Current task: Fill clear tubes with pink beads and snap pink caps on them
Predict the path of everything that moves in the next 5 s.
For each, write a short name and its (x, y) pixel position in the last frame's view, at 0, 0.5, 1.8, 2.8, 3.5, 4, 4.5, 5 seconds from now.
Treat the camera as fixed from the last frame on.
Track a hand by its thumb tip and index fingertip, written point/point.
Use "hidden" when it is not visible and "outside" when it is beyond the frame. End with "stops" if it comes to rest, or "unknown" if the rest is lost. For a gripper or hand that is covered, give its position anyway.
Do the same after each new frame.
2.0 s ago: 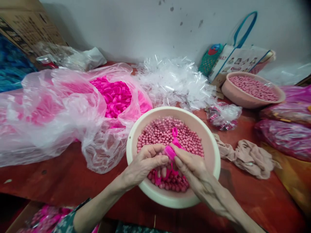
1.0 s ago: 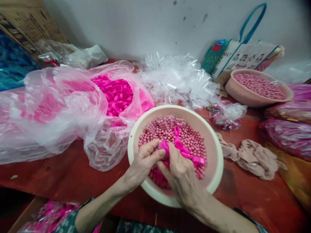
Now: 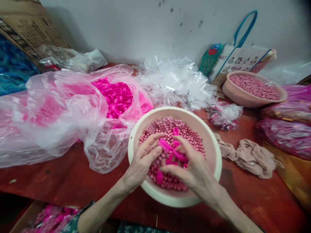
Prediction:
clear tube of pink beads: (163, 154) (162, 157) hidden (107, 170) stops
pink cap: (166, 146) (165, 146) (115, 159) (116, 161) stops
clear tube of pink beads: hidden hidden (180, 124) (165, 140) (159, 143) (159, 147) (163, 149) (164, 150)
pink cap: (175, 132) (175, 132) (175, 132) (175, 132) (172, 131) (164, 140) (171, 140) (172, 140)
left hand: (163, 148)/(166, 136) (165, 151)/(168, 137) (113, 161)/(115, 154) (169, 139)/(170, 136) (161, 143)/(163, 138) (163, 147)/(163, 142) (166, 150)/(168, 143) (166, 151)/(168, 145)
right hand: (164, 162)/(171, 143) (155, 167)/(163, 146) (182, 128)/(181, 124) (178, 129)/(181, 138) (175, 135)/(171, 135) (175, 146)/(169, 148) (172, 144)/(169, 144) (173, 143)/(170, 142)

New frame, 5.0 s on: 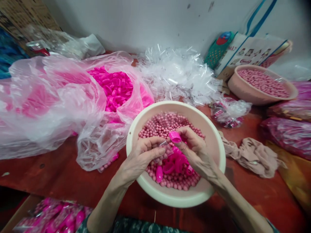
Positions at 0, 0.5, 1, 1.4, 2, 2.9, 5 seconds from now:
clear tube of pink beads: (165, 148) (163, 146) (161, 147) (158, 147) (159, 148) (156, 149) (153, 153)
pink cap: (175, 137) (175, 134) (165, 140) (161, 137) (160, 136) (158, 138) (155, 144)
left hand: (168, 149)/(170, 142) (164, 144)/(165, 137) (165, 146)/(166, 139) (160, 142)/(161, 130) (161, 142)/(160, 129) (157, 144)/(160, 131) (161, 147)/(161, 141)
right hand: (176, 141)/(173, 139) (180, 141)/(173, 133) (180, 148)/(165, 140) (153, 155)/(162, 143) (156, 156)/(162, 137) (149, 154)/(158, 147) (167, 151)/(164, 155)

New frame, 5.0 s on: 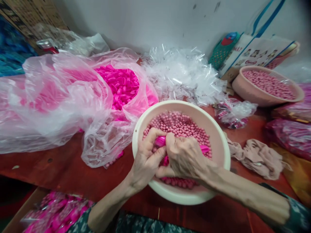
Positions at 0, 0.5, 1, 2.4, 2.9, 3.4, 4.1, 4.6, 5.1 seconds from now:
pink cap: (120, 154) (120, 154) (120, 154) (120, 154) (113, 155) hidden hidden hidden hidden
clear tube of pink beads: (159, 150) (154, 145) (158, 147) (96, 152) hidden hidden hidden hidden hidden
pink cap: (161, 141) (156, 136) (160, 137) (103, 145) hidden hidden hidden hidden hidden
clear tube of pink beads: hidden hidden hidden (184, 120) (190, 118) (180, 138) (167, 144) stops
pink cap: hidden hidden hidden hidden hidden hidden (180, 140) (172, 136) (173, 138)
left hand: (168, 144)/(167, 139) (165, 141)/(161, 133) (168, 144)/(165, 135) (97, 150)/(101, 141) (116, 153)/(110, 143) (143, 164)/(144, 148) (172, 149)/(173, 144) (171, 148)/(171, 151) (170, 147)/(171, 148)
right hand: (172, 149)/(169, 153) (156, 153)/(161, 144) unknown

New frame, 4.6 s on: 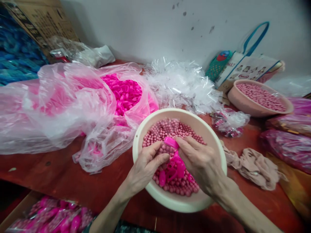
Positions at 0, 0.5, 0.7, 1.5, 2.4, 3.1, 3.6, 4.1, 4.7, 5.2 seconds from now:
clear tube of pink beads: (166, 150) (166, 150) (167, 151) (165, 153) (159, 148) (159, 152) (160, 153) (159, 156) (126, 157) (122, 157)
pink cap: (172, 142) (172, 144) (174, 147) (170, 145) (161, 138) (162, 142) (163, 142) (161, 145) (126, 146) (128, 153)
left hand: (170, 154)/(170, 157) (169, 153)/(170, 154) (171, 155)/(171, 156) (169, 150)/(170, 152) (161, 143)/(162, 133) (160, 148)/(162, 134) (164, 147)/(165, 134) (163, 150)/(163, 139) (126, 154)/(121, 140) (124, 158)/(130, 147)
right hand: (183, 148)/(174, 147) (180, 156)/(168, 144) (183, 155)/(172, 148) (168, 165)/(171, 144) (161, 157)/(162, 142) (156, 163)/(160, 145) (162, 156)/(161, 145) (151, 161)/(165, 156) (177, 140)/(179, 131) (178, 160)/(176, 162)

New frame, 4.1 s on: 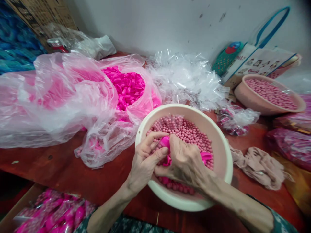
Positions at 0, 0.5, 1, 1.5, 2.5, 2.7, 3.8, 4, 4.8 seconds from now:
clear tube of pink beads: (163, 153) (129, 154) (124, 153) hidden hidden hidden (123, 157) stops
pink cap: (165, 142) (128, 142) (130, 149) hidden hidden hidden (131, 149) stops
clear tube of pink beads: hidden hidden hidden (168, 123) (165, 128) (165, 135) (172, 148) stops
pink cap: hidden hidden hidden hidden (180, 153) (182, 146) (180, 144) (179, 144) hidden
left hand: (168, 148)/(168, 136) (129, 151)/(124, 136) (127, 154)/(133, 143) (159, 129)/(167, 132) (165, 131)/(174, 122) (168, 139)/(175, 123) (177, 156)/(180, 151) (178, 153)/(176, 152) (179, 153)/(180, 152)
right hand: (155, 158)/(169, 153) (182, 137)/(184, 128) (182, 157)/(180, 160) (196, 141)/(193, 143) (187, 153)/(185, 157) (190, 148)/(184, 144) (189, 146)/(186, 156) (189, 152)/(183, 155) unknown

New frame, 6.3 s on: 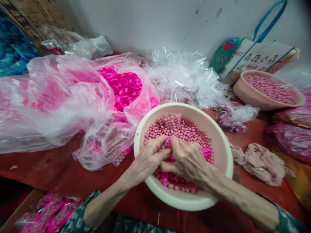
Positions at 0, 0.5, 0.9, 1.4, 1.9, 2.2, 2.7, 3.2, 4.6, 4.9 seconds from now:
clear tube of pink beads: (165, 148) (168, 145) (164, 151) (137, 145) hidden hidden hidden hidden hidden hidden
pink cap: (169, 142) (173, 138) (166, 139) (133, 132) (132, 141) hidden hidden hidden hidden hidden
clear tube of pink beads: hidden hidden hidden (170, 122) (173, 127) (174, 129) (157, 136) (159, 138) (164, 143) (166, 146)
pink cap: hidden hidden hidden (165, 176) (165, 176) (165, 176) (165, 176) (173, 176) (172, 136) (174, 141)
left hand: (172, 149)/(174, 146) (173, 146)/(171, 127) (170, 144)/(171, 136) (139, 140)/(132, 127) (131, 147)/(132, 139) (128, 151)/(128, 142) (164, 139)/(165, 133) (163, 140)/(164, 134) (167, 146)/(172, 135) (168, 149)/(173, 139)
right hand: (161, 156)/(169, 149) (175, 147)/(173, 137) (159, 154)/(171, 150) (173, 140)/(174, 123) unknown

